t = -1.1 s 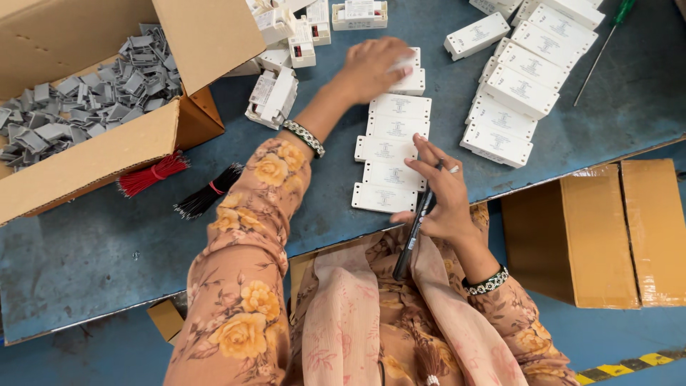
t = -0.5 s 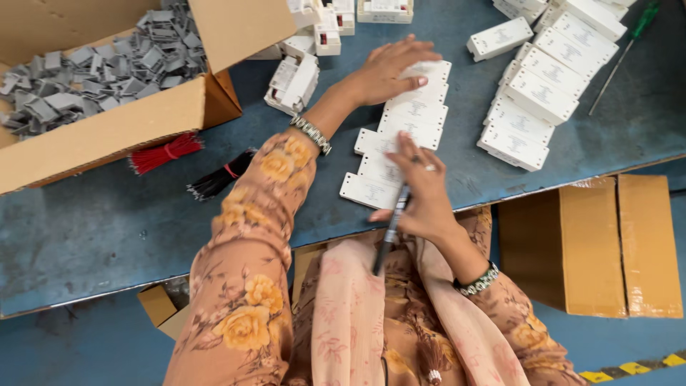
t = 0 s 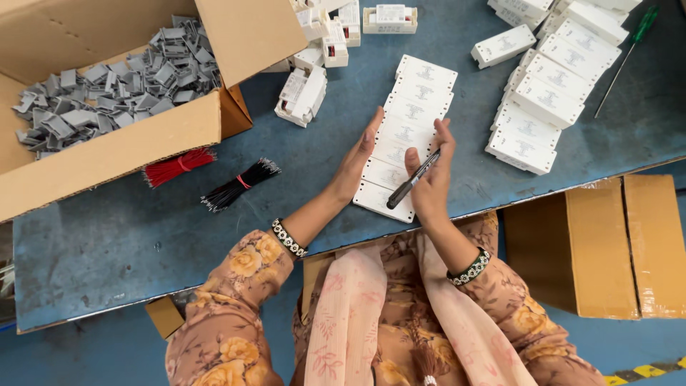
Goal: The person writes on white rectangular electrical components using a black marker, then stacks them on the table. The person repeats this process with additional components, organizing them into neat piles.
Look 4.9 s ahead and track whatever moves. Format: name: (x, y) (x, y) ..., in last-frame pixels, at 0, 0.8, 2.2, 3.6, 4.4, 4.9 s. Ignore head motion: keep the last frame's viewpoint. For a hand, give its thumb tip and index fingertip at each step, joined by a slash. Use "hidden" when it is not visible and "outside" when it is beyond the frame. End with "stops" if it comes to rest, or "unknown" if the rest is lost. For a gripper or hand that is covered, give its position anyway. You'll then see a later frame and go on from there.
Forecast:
black marker: (414, 179) (478, 96) (441, 230) (440, 237) stops
white rectangular electrical component: (406, 133) (396, 142) stops
white rectangular electrical component: (414, 113) (404, 123) stops
white rectangular electrical component: (420, 93) (409, 108) stops
left hand: (366, 131)/(381, 111) (383, 71)/(393, 50) (361, 214)/(357, 186) stops
right hand: (413, 148)/(439, 121) (473, 77)/(466, 56) (378, 214)/(388, 212) (382, 220)/(393, 217) stops

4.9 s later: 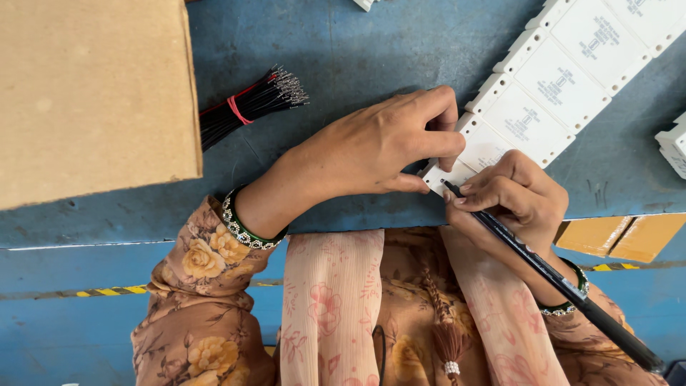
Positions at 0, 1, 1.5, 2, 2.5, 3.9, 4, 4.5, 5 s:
black marker: (552, 277) (554, 273) (556, 272) (558, 270) (565, 269) (565, 242) stops
white rectangular electrical component: (454, 184) (454, 184) (454, 185) (454, 185) (455, 187) (450, 200) stops
white rectangular electrical component: (486, 152) (486, 152) (486, 152) (486, 152) (486, 152) (470, 153) stops
left hand: (425, 189)/(438, 159) (423, 189)/(437, 160) (424, 189)/(437, 156) (424, 188)/(439, 155) (425, 190)/(440, 156) (438, 164)/(447, 147) stops
right hand: (449, 200)/(469, 203) (453, 199)/(471, 202) (453, 196)/(472, 200) (455, 190)/(473, 196) (461, 192)/(482, 200) (462, 177)/(481, 184) stops

